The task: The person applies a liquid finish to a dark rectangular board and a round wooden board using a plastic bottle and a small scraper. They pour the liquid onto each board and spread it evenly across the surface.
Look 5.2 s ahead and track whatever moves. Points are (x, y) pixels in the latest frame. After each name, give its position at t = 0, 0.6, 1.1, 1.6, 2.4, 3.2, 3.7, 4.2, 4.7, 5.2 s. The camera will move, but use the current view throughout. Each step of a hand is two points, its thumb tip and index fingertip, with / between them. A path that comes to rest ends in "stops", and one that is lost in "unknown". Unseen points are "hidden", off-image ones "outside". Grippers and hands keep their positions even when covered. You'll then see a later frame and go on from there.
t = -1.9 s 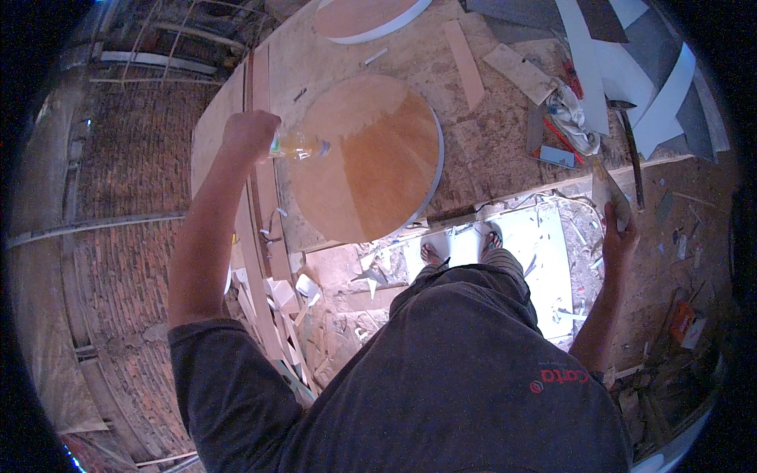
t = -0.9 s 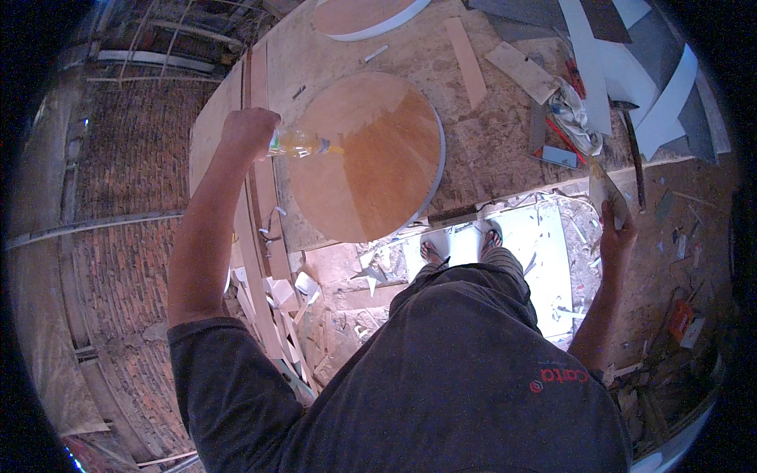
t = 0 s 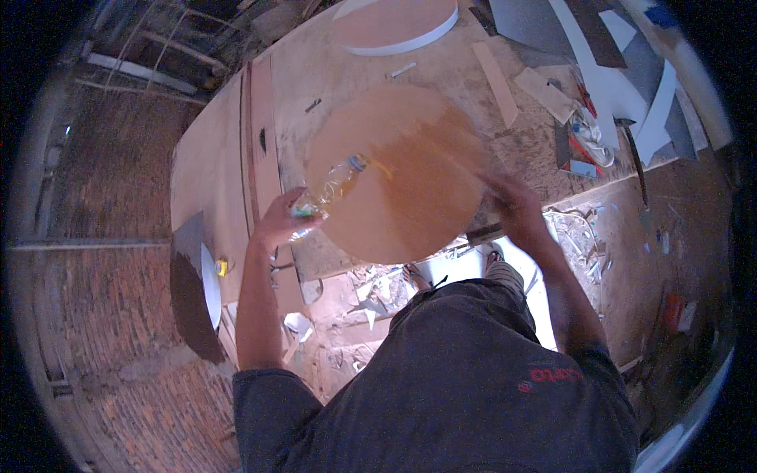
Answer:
clear plastic bottle of yellow liquid: (325, 194) (295, 186) (236, 229) (226, 258) (218, 279) (218, 281) (221, 286) (231, 307) (253, 343) (252, 330)
small flat scraper: (468, 169) (406, 186) (405, 175) (342, 206) (350, 193) (395, 181) (395, 209) (373, 260) (429, 195) (466, 212)
left hand: (323, 220)/(315, 196) (301, 210)/(295, 186) (256, 234)/(244, 221) (238, 257)/(223, 248) (231, 273)/(217, 267) (232, 275)/(217, 269) (235, 279)/(220, 274) (244, 300)/(226, 296) (267, 334)/(248, 333) (266, 321)/(247, 318)
right hand: (499, 199)/(488, 174) (424, 203)/(414, 177) (415, 171)/(415, 161) (345, 202)/(355, 194) (353, 208)/(362, 198) (406, 190)/(405, 182) (411, 225)/(400, 212) (394, 268)/(391, 261) (442, 197)/(433, 183) (459, 217)/(459, 207)

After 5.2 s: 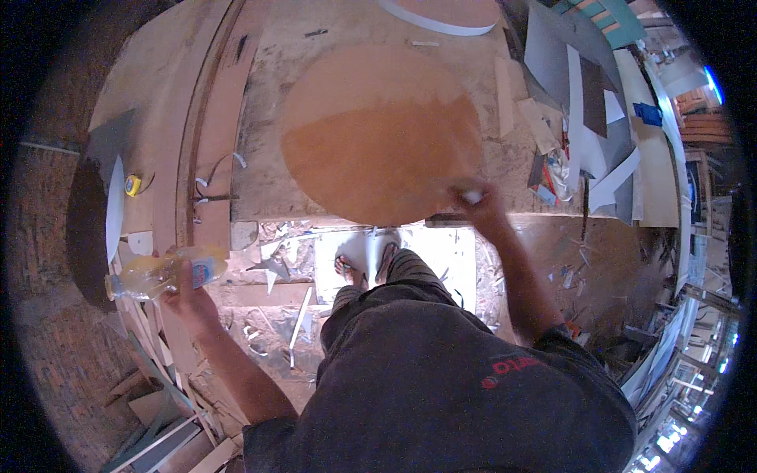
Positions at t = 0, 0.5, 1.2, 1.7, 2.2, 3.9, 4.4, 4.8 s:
clear plastic bottle of yellow liquid: (166, 274) (196, 327) (226, 328) (222, 322) (219, 321) (234, 351) (182, 335) (174, 324)
small flat scraper: (455, 193) (446, 129) (449, 118) (468, 157) (451, 133) (400, 145) (449, 197) (375, 137)
left hand: (188, 265)/(160, 257) (210, 307)/(181, 308) (248, 311)/(213, 315) (243, 302)/(207, 302) (245, 303)/(206, 302) (254, 331)/(220, 336) (200, 320)/(172, 315) (191, 310)/(163, 309)
right hand: (448, 195)/(448, 186) (467, 122)/(451, 117) (477, 117)/(461, 112) (493, 145)/(479, 147) (470, 129)/(455, 124) (424, 143)/(423, 139) (451, 201)/(450, 192) (399, 145)/(389, 132)

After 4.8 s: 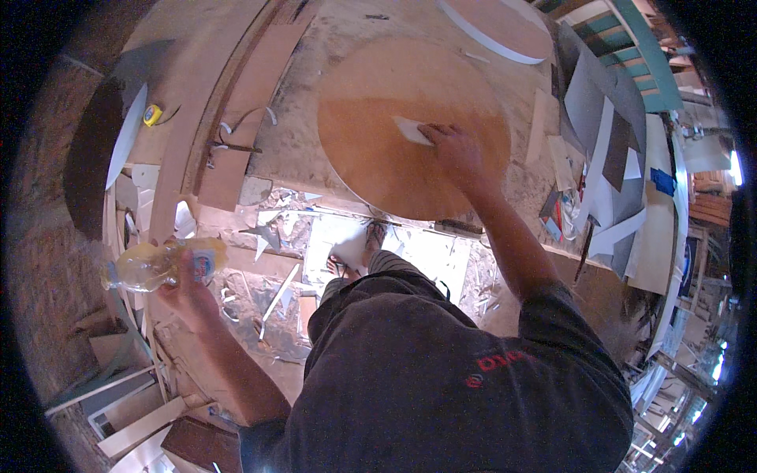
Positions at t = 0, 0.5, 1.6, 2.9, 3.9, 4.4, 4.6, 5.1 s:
clear plastic bottle of yellow liquid: (163, 264) (166, 249) (130, 216) (125, 223) (126, 209) (127, 215) (128, 193) (174, 110)
small flat scraper: (413, 130) (415, 106) (397, 111) (346, 107) (320, 188) (448, 84) (420, 89) (473, 137)
left hand: (185, 253)/(155, 246) (187, 238)/(165, 231) (151, 211)/(133, 200) (143, 218)/(126, 208) (146, 204)/(128, 192) (139, 209)/(126, 204) (146, 187)/(131, 181) (168, 123)/(164, 102)
right hand: (434, 144)/(428, 130) (432, 119)/(427, 112) (415, 113)/(413, 104) (343, 120)/(354, 109) (331, 197)/(339, 188) (451, 99)/(456, 91) (425, 108)/(427, 93) (474, 158)/(478, 142)

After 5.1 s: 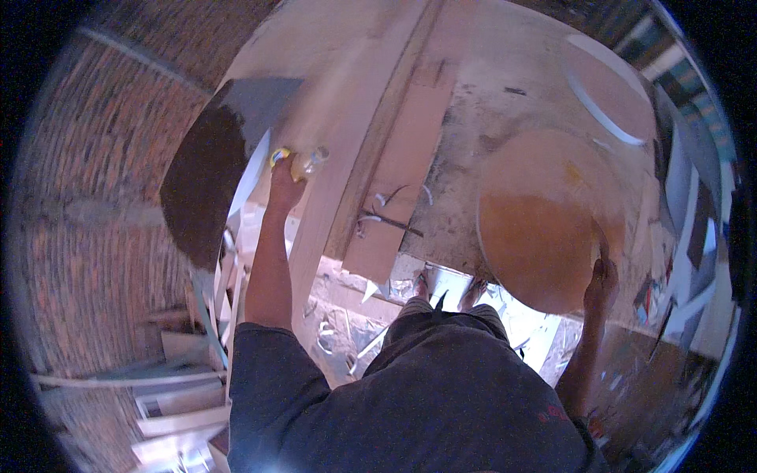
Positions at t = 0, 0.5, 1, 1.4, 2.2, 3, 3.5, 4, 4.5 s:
small flat scraper: (598, 240) (591, 282) (584, 325) (555, 304) (604, 303) (619, 302) (617, 274) (584, 196) (621, 191)
round wooden board with amber finish: (551, 220) (551, 220) (551, 220) (554, 222) (572, 209) (571, 211) (557, 208) (515, 229) (524, 231)
left hand: (300, 177)/(294, 154) (291, 192)/(293, 157) (340, 206)/(337, 195) (462, 243)/(459, 257) (439, 148)/(440, 166) (504, 156)/(507, 161) (476, 189)/(479, 182) (471, 300)/(461, 281) (515, 319)/(510, 308)
right hand: (597, 261)/(601, 244) (584, 301)/(586, 298) (582, 336)/(580, 325) (558, 317)/(551, 303) (609, 316)/(597, 297) (620, 318)/(617, 300) (623, 288)/(618, 274) (596, 200)/(582, 195) (632, 201)/(625, 193)

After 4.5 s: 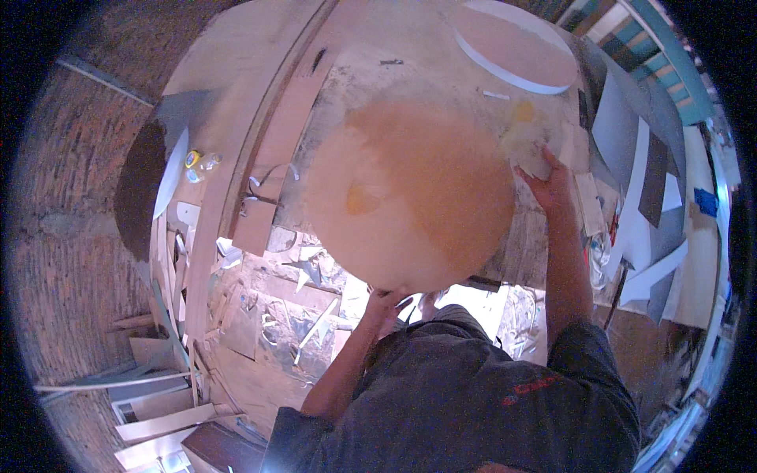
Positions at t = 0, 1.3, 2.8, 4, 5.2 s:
small flat scraper: (526, 142) (484, 250) (422, 269) (437, 223) (459, 203)
round wooden board with amber finish: (408, 195) (430, 181) (444, 182) stops
left hand: (403, 288)/(403, 278) (363, 237)/(369, 241) (377, 228)/(360, 230) (369, 231)/(346, 210) (357, 243)/(330, 215)
right hand: (540, 150)/(534, 144) (496, 262)/(490, 249) (449, 278)/(439, 269) (464, 235)/(453, 226) (484, 211)/(472, 205)

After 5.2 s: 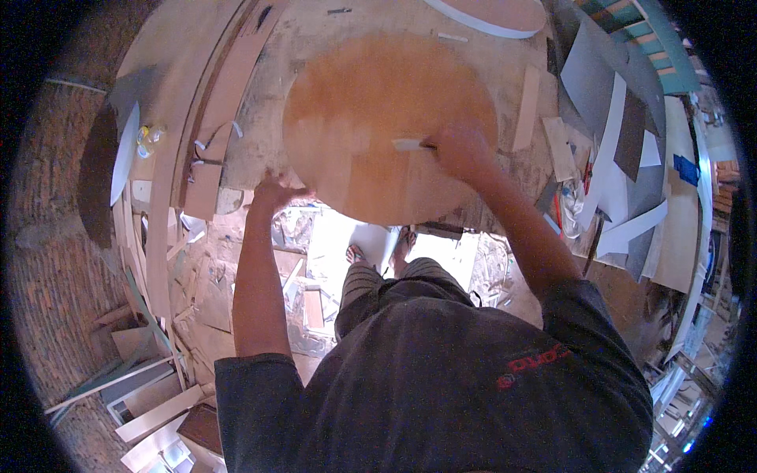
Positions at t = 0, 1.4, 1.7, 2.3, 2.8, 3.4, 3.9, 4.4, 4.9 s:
small flat scraper: (410, 144) (446, 220) (475, 141) (491, 161) (479, 165) (480, 192) (492, 123) (373, 129) (360, 187)
left hand: (309, 197)/(281, 172) (311, 190)/(276, 164) (309, 189)/(281, 163) (306, 198)/(279, 169) (304, 194)/(281, 168) (300, 197)/(268, 170) (307, 197)/(281, 168) (314, 216)/(290, 187) (270, 304)/(261, 295)
right hand: (438, 150)/(425, 145) (477, 219)/(467, 213) (499, 150)/(485, 139) (519, 152)/(502, 154) (505, 162)/(485, 152) (512, 187)/(499, 186) (518, 133)/(509, 125) (395, 131)/(391, 121) (377, 197)/(376, 190)

